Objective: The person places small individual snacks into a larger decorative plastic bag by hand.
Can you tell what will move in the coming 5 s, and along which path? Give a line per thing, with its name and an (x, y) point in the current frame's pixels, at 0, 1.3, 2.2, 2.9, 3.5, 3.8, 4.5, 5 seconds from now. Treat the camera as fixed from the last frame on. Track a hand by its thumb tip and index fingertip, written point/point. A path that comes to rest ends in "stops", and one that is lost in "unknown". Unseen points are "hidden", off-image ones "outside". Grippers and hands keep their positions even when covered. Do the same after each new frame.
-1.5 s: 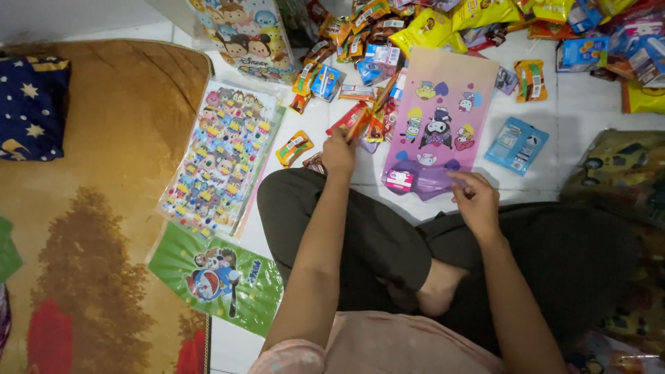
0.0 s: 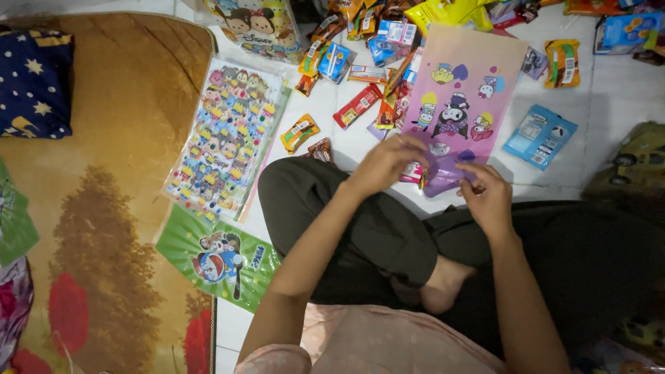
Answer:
long orange-brown snack stick: (424, 179) (442, 182) (426, 177) (421, 188) stops
small brown candy packet: (321, 151) (321, 151) (321, 151) hidden hidden hidden (345, 118) (347, 117)
left hand: (414, 157)/(429, 166) (430, 172)/(430, 173) (406, 150)/(420, 155) (330, 133)/(329, 121) (328, 144)/(318, 131) (336, 152)/(323, 129) (383, 151)/(393, 139) (362, 136)/(348, 108)
right hand: (466, 181)/(457, 164) (461, 181)/(455, 166) (436, 177)/(450, 163) (442, 181)/(446, 167) (458, 176)/(456, 166) stops

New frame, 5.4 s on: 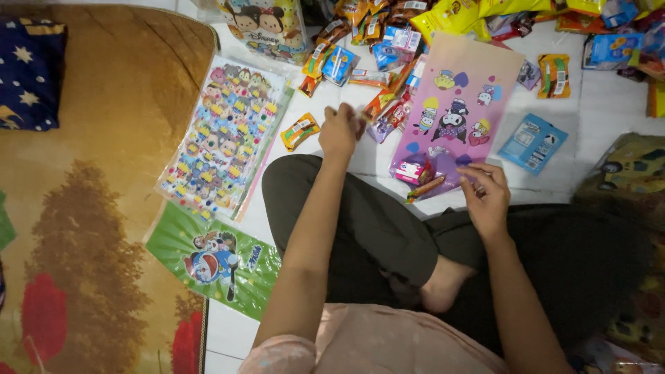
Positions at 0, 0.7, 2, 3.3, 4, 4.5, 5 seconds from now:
pink and purple cartoon gift bag: (457, 114) (460, 118) (454, 117) (495, 191) (478, 129) (486, 92) (477, 91)
small brown candy packet: (359, 125) hidden (436, 184) hidden hidden hidden hidden
left hand: (357, 125)/(352, 115) (449, 180)/(451, 181) (382, 163)/(384, 167) (392, 129)/(395, 133) (421, 196)/(419, 145) (429, 165)/(427, 147) (431, 167)/(430, 151)
right hand: (463, 177)/(460, 167) (468, 186)/(470, 176) (473, 183)/(469, 182) outside (449, 192)/(472, 168) (465, 167)/(468, 146) (469, 164)/(469, 156)

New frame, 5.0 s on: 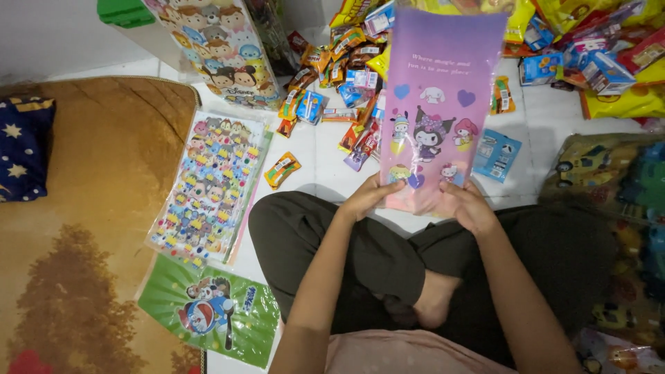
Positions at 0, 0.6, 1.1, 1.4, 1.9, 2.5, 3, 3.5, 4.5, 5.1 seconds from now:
pink and purple cartoon gift bag: (436, 112) (439, 108) (464, 116) (475, 121) (463, 162) (423, 141) (405, 140) (410, 139) (424, 177) (424, 166)
left hand: (407, 183)/(406, 169) (410, 194)/(406, 174) (414, 202)/(409, 178) (410, 203)/(407, 175) (408, 200)/(402, 174) (390, 192)/(381, 174) (380, 194)/(373, 178) (388, 167)/(376, 154) (371, 173)/(374, 176) (371, 168)/(395, 138)
right hand: (442, 176)/(441, 169) (456, 161)/(456, 161) (475, 165)/(474, 150) (487, 164)/(486, 161) (467, 185)/(469, 168) (434, 197)/(442, 173) (434, 187)/(444, 178) (437, 173)/(455, 148) (465, 185)/(449, 158) (529, 135)/(522, 89)

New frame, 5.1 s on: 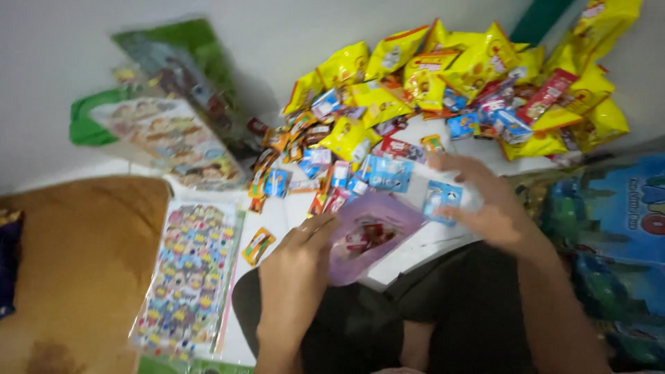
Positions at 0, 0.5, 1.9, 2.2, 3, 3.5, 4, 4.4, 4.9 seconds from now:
pink and purple cartoon gift bag: (369, 237) (365, 231) (353, 286) (353, 286) (347, 265) (340, 266) (353, 247) (361, 228) (345, 228)
yellow Chiki Balls snack bag: (533, 145) (533, 150) (428, 176) (400, 176) (410, 173) (397, 205) (369, 235) (369, 235) hidden
left hand: (323, 248)/(338, 221) (332, 254)/(341, 232) (405, 249)/(362, 168) (359, 238)/(335, 170) (336, 261)/(328, 244) (318, 247)/(312, 246) (314, 240)/(309, 239) (301, 232)/(303, 230) (242, 222)/(229, 211)
right hand: (447, 198)/(434, 161) (510, 155)/(512, 158) (426, 197)/(434, 160) (407, 198)/(421, 155) (423, 189)/(425, 156) (407, 217)/(402, 174) (419, 227)/(411, 192) (403, 233)/(414, 216) (406, 234)/(408, 239)

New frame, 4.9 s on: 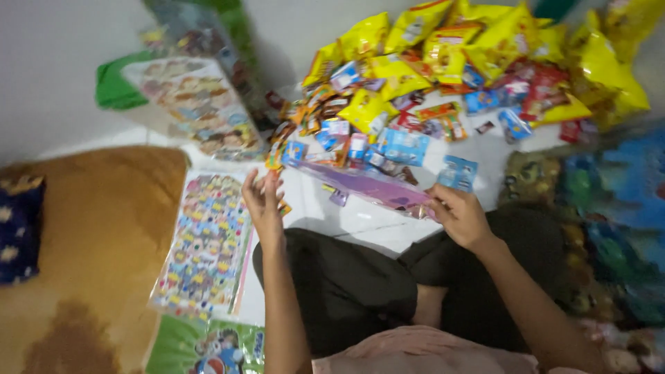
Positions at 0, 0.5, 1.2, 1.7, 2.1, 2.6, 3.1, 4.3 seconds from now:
pink and purple cartoon gift bag: (369, 189) outside outside outside outside outside hidden hidden
left hand: (269, 183)/(255, 173) (304, 194)/(299, 185) (372, 235)/(358, 213) outside outside outside (427, 260)/(433, 250) (254, 213)/(235, 206)
right hand: (427, 198)/(428, 203) outside outside outside outside outside (508, 292)/(500, 298) (394, 223)/(386, 221)

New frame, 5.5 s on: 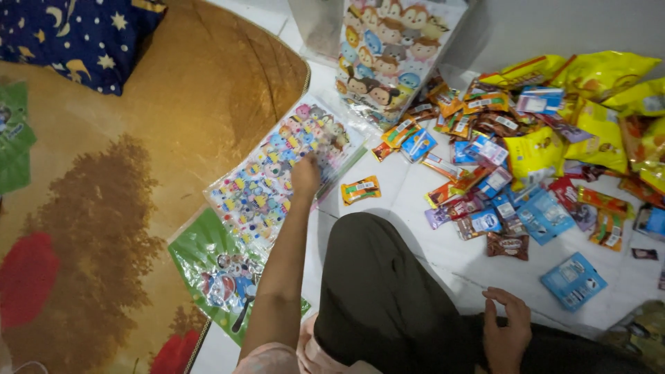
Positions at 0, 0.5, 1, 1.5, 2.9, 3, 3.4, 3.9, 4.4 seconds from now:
clear cartoon-patterned gift bag: (283, 175) (481, 226) (536, 278) (527, 245) (539, 253) (541, 252) (540, 257) (532, 260) (535, 260)
left hand: (316, 162)/(319, 168) (487, 292)/(500, 304) (458, 279)/(467, 283) (448, 250)/(445, 247) (475, 311)/(489, 273) (481, 317)/(489, 288) (461, 268)/(471, 271) (469, 266)/(483, 257) (452, 246)/(466, 216)
right hand: (492, 301)/(488, 294) (563, 290)/(530, 268) (526, 291)/(527, 287) (529, 302)/(549, 271) (493, 289)/(504, 280) (494, 288)/(504, 278) (493, 305)/(514, 280) (501, 304)/(504, 287) (518, 309)/(526, 293)

